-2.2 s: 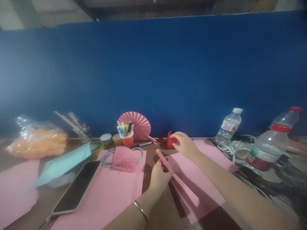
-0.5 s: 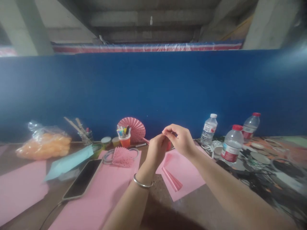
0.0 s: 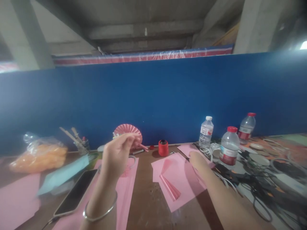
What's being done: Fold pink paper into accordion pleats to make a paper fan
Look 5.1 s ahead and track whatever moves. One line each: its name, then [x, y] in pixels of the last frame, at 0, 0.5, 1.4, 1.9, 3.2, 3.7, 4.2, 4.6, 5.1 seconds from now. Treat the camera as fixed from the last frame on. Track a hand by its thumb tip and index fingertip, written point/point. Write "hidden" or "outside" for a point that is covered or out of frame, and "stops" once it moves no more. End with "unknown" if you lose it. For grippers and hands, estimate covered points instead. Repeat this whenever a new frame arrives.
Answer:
black-handled scissors: [186, 157] [186, 150] [155, 147] [149, 151] [156, 161] [139, 184] [168, 144] [168, 162] hidden
left hand: [133, 138]/[138, 137] [110, 134]/[120, 139] [149, 141]/[150, 140] [147, 140]/[147, 143] [138, 139]/[149, 146] unknown
right hand: [191, 158]/[189, 158] [195, 150]/[195, 148] [163, 150]/[166, 150] [161, 152]/[156, 159] [147, 171]/[148, 169] [129, 209]/[134, 197] [165, 151]/[162, 155] [166, 155]/[167, 170] unknown

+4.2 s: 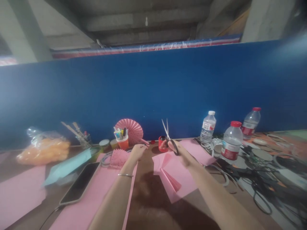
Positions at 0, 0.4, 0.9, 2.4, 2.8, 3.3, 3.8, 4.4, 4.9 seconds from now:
black-handled scissors: [169, 139] [169, 157] hidden [185, 151] [190, 152] stops
left hand: [147, 147]/[148, 150] [146, 147]/[147, 150] [146, 147]/[147, 150] [152, 144]/[153, 148] [159, 153]/[162, 156] [155, 160]/[156, 162] [156, 159]/[157, 161] [158, 159]/[159, 161] [155, 163]/[156, 166]
right hand: [165, 145]/[162, 149] [166, 150]/[167, 164] unknown

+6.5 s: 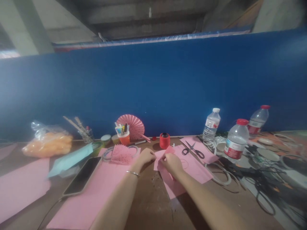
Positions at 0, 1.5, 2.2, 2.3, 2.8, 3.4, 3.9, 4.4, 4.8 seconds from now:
pleated pink paper: [162, 162] [164, 162] [161, 161] [161, 161] [164, 161] [164, 157] stops
left hand: [155, 160]/[154, 162] [162, 159]/[164, 159] [162, 160]/[162, 159] [162, 160]/[162, 159] [162, 158]/[162, 156] [161, 159]/[162, 161] [161, 157]/[161, 158] [161, 156]/[161, 158] [157, 153]/[158, 154]

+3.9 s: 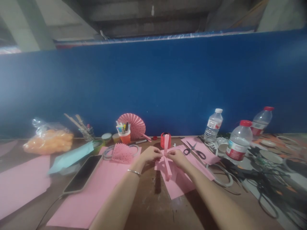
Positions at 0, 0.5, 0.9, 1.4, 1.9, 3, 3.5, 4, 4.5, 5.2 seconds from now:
pleated pink paper: [166, 157] [166, 156] [167, 155] [164, 156] [166, 156] [172, 150] [174, 150] [177, 147] [173, 162] [176, 168]
left hand: [162, 156]/[162, 158] [162, 156]/[162, 158] [158, 152]/[159, 154] [165, 157]/[163, 158] [162, 158]/[164, 158] [166, 149]/[167, 147] [168, 148]/[168, 147] [166, 147]/[166, 146] [167, 156]/[166, 155] [169, 160]/[171, 159]
right hand: [165, 154]/[168, 160] [166, 154]/[166, 160] [166, 154]/[169, 160] [165, 156]/[169, 161] [165, 155]/[169, 161] [169, 148]/[169, 152] [168, 146]/[170, 151] [171, 150]/[170, 155] [168, 150]/[166, 149] [170, 149]/[169, 152]

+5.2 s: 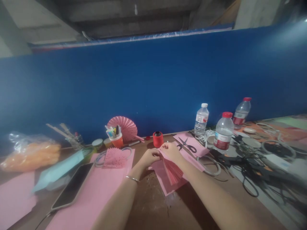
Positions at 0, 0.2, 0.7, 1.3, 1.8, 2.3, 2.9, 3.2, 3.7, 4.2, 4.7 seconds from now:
pleated pink paper: [169, 166] [167, 164] [167, 164] [166, 161] [162, 156] [158, 148] [156, 144] [151, 141] [166, 164] [177, 176] [172, 160]
left hand: [161, 159]/[163, 158] [159, 159]/[161, 159] [159, 158]/[159, 158] [161, 156]/[159, 156] [155, 151]/[153, 151] [148, 147]/[146, 149] [143, 145]/[140, 147] [140, 144]/[137, 147] [157, 152]/[153, 151] [167, 163]/[166, 162] [162, 156]/[161, 155]

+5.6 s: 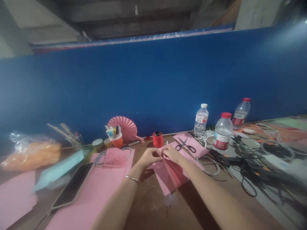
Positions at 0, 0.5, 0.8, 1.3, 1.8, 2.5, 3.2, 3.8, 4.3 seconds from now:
pleated pink paper: [172, 169] [166, 166] [165, 167] [161, 167] [162, 163] [162, 159] [154, 146] stops
left hand: [163, 160]/[161, 158] [161, 155]/[159, 154] [161, 154]/[158, 153] [160, 154]/[157, 153] [158, 151]/[155, 151] [156, 148]/[153, 148] [143, 143]/[140, 146] stops
right hand: [164, 153]/[163, 157] [163, 150]/[162, 153] [163, 149]/[161, 152] [164, 147]/[163, 151] [163, 148]/[162, 151] [162, 147]/[161, 152] [162, 147]/[161, 151] [164, 145]/[162, 147] [165, 143]/[164, 147]

